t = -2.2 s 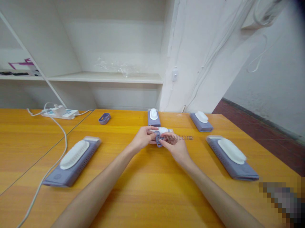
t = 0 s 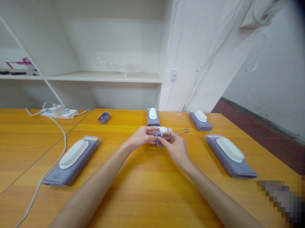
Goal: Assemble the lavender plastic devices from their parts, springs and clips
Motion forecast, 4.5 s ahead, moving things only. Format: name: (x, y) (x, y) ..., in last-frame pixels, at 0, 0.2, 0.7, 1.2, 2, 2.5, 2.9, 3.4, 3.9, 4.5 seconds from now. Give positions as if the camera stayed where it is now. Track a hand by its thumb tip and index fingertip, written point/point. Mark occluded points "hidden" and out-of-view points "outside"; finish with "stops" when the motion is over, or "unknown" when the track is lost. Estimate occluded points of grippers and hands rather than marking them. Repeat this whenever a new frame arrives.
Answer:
long metal coil spring: (174, 134) (175, 134) (176, 136) (176, 135) (178, 135) (178, 134) (176, 135) (174, 138) (176, 135) (172, 140)

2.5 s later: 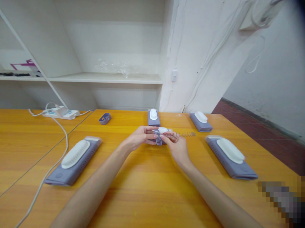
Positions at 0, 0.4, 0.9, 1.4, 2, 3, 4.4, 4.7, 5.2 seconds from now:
small lavender plastic end cap: (158, 138) (158, 138) (157, 139) (159, 139) (157, 140) (157, 137) (158, 141) (158, 141) (156, 144)
long metal coil spring: (178, 135) (176, 135) (174, 139) (176, 136) (172, 141) (163, 125) (165, 127) (157, 128) (159, 136)
left hand: (158, 136)/(159, 129) (160, 137)/(160, 130) (160, 138)/(161, 129) (161, 139)/(163, 130) (159, 141)/(162, 133) (158, 137)/(159, 129) (161, 141)/(162, 133) (162, 139)/(163, 133) (161, 142)/(164, 136)
right hand: (162, 136)/(163, 135) (160, 137)/(162, 136) (160, 140)/(160, 135) (160, 138)/(163, 136) (160, 141)/(159, 137) (165, 135)/(163, 136) (160, 139)/(161, 143) (160, 142)/(161, 147) (159, 143)/(160, 150)

